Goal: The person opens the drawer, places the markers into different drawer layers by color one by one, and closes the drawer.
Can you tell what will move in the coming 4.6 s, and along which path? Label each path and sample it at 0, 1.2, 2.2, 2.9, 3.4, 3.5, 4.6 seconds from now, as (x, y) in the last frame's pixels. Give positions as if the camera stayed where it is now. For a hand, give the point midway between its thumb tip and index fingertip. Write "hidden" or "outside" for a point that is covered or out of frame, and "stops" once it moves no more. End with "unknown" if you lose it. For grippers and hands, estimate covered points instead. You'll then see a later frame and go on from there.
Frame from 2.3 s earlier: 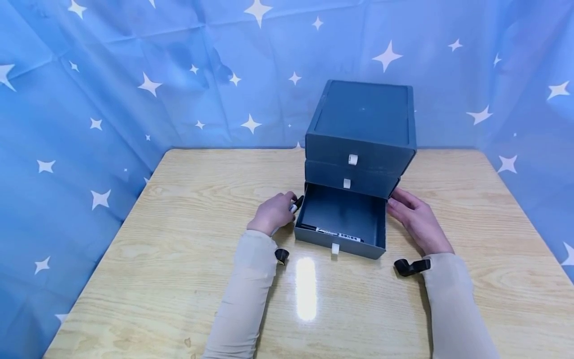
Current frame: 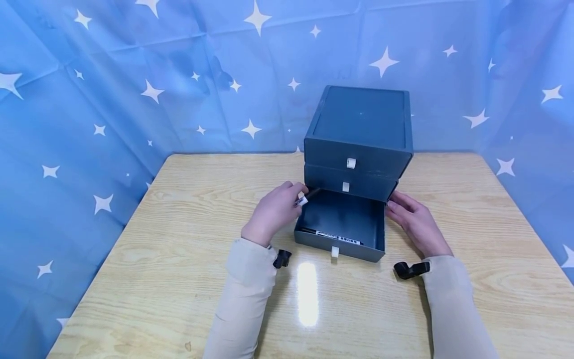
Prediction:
white marker with black cap: hidden hidden (258, 231) (262, 226) (262, 226) (262, 226) (290, 203)
left hand: (310, 199) (323, 210) (284, 202) (278, 210) (277, 211) (277, 211) (302, 199)

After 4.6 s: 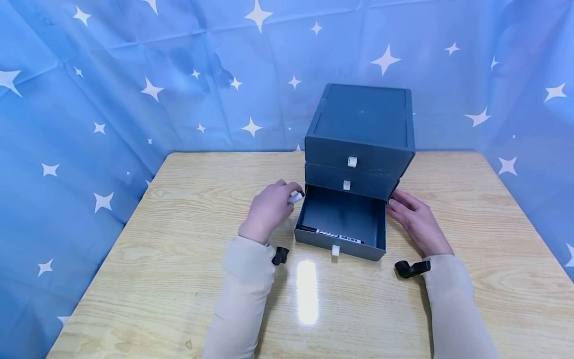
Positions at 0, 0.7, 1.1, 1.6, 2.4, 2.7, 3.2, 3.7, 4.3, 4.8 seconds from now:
white marker with black cap: (291, 201) (322, 216) (328, 219) (336, 223) (334, 209) (335, 210) (338, 227) stops
left hand: (303, 198) (353, 214) (362, 223) (367, 226) (360, 224) (360, 227) (351, 235) (314, 228) (306, 234) (305, 232)

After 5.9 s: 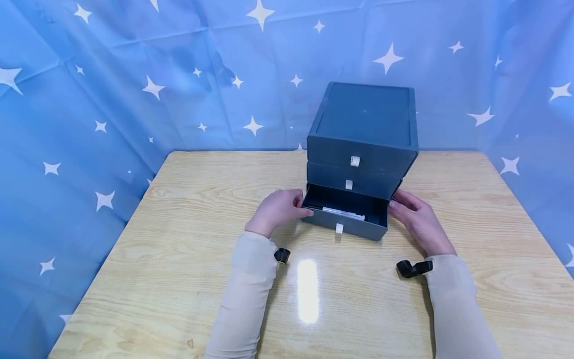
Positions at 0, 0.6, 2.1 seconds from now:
dark blue drawer with white pull tab: (344, 214) (345, 210) (347, 201)
left hand: (311, 212) (312, 205) (320, 196)

